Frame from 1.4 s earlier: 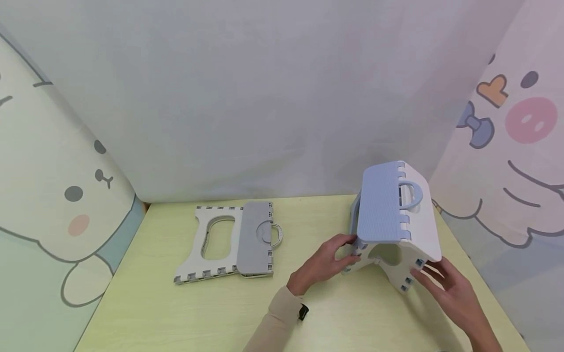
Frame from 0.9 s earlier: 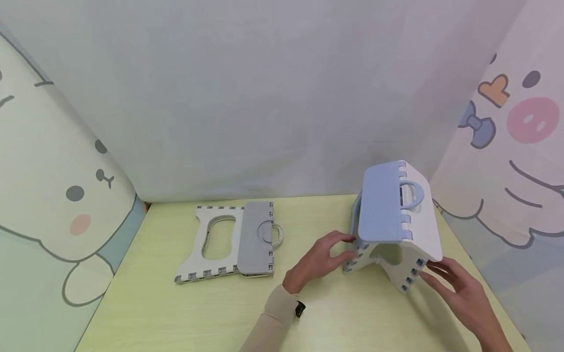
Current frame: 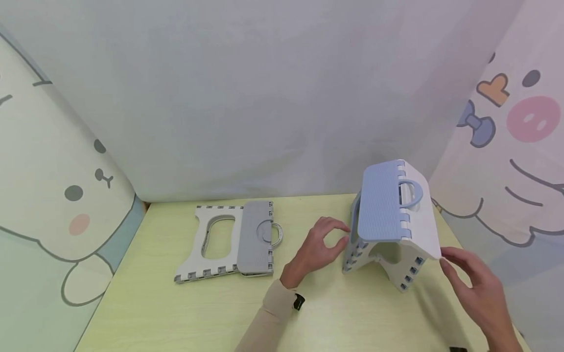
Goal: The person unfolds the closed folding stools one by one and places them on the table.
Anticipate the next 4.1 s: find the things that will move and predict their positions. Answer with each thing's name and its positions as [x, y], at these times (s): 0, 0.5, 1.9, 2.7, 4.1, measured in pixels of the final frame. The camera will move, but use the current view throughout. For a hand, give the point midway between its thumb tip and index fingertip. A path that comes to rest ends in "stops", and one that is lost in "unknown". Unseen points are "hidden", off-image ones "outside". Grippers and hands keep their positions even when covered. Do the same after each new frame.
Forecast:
left hand: [351, 238] [353, 230] [378, 237] stops
right hand: [447, 262] [454, 255] [429, 246] [429, 251] [431, 253]

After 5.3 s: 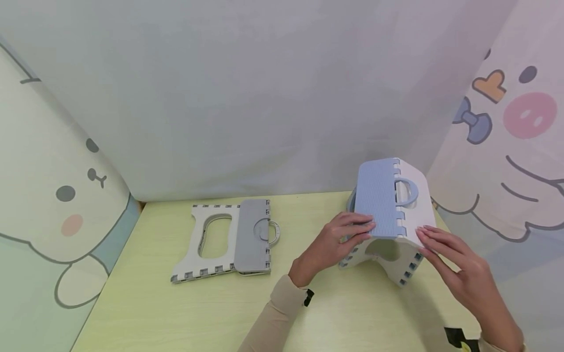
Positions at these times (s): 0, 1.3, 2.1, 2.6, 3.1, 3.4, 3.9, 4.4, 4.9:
left hand: [374, 235] [374, 235] [375, 236] [371, 238] [366, 241] [360, 244] [352, 248] [345, 252] [339, 254]
right hand: [428, 250] [424, 252] [423, 251] [420, 253] [411, 257] [404, 261] [395, 271] [380, 272] [369, 270]

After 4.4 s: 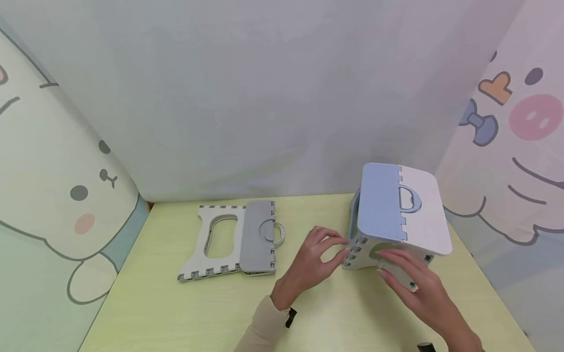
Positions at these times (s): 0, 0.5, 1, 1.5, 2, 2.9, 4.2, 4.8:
left hand: [349, 252] [344, 254] [339, 255] [331, 256] [323, 259] [312, 261] [293, 260] [286, 261]
right hand: [385, 271] [374, 270] [372, 270] [365, 270] [359, 270] [351, 268] [340, 262] [333, 260]

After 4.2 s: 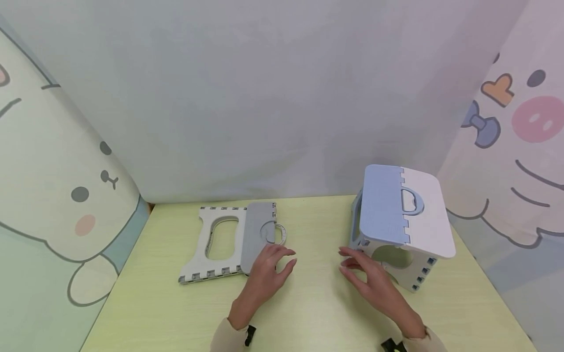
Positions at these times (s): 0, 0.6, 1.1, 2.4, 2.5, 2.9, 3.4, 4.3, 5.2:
left hand: [295, 262] [287, 263] [282, 263] [264, 260] [263, 260] [258, 260] [250, 260] [241, 260] [233, 262]
right hand: [342, 264] [335, 263] [327, 262] [315, 256] [315, 256] [313, 255] [311, 254] [305, 250] [298, 247]

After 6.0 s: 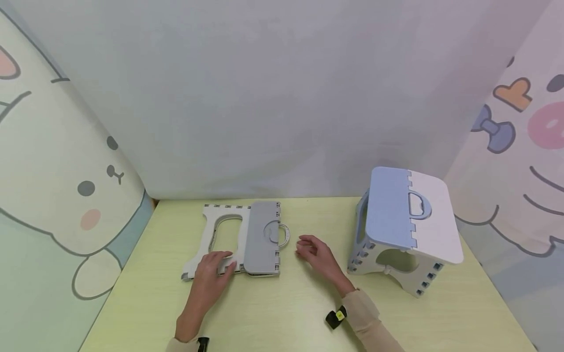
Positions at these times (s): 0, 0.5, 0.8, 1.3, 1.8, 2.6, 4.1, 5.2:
right hand: [299, 246] [296, 243] [292, 241] [289, 239] [287, 238] [284, 237] [289, 231] [294, 223]

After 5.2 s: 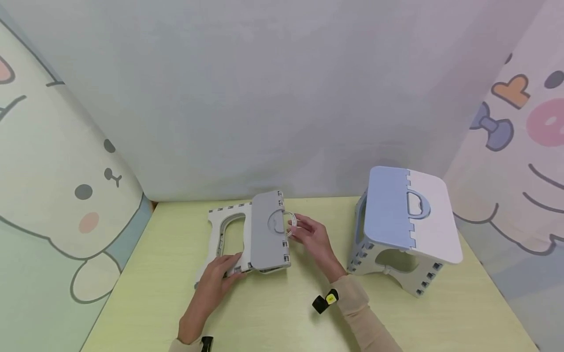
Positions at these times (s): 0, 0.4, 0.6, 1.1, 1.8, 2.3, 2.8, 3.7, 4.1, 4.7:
gray and white folding stool: [247, 237] [248, 235] [248, 233] [250, 232] [254, 227] [256, 226] [258, 225] [262, 221] stops
left hand: [241, 269] [241, 269] [242, 268] [244, 267] [250, 265] [253, 264] [256, 264] [261, 262] stops
right hand: [292, 224] [292, 220] [292, 218] [293, 213] [293, 205] [293, 201] [290, 197] [287, 190] [284, 188] [281, 186]

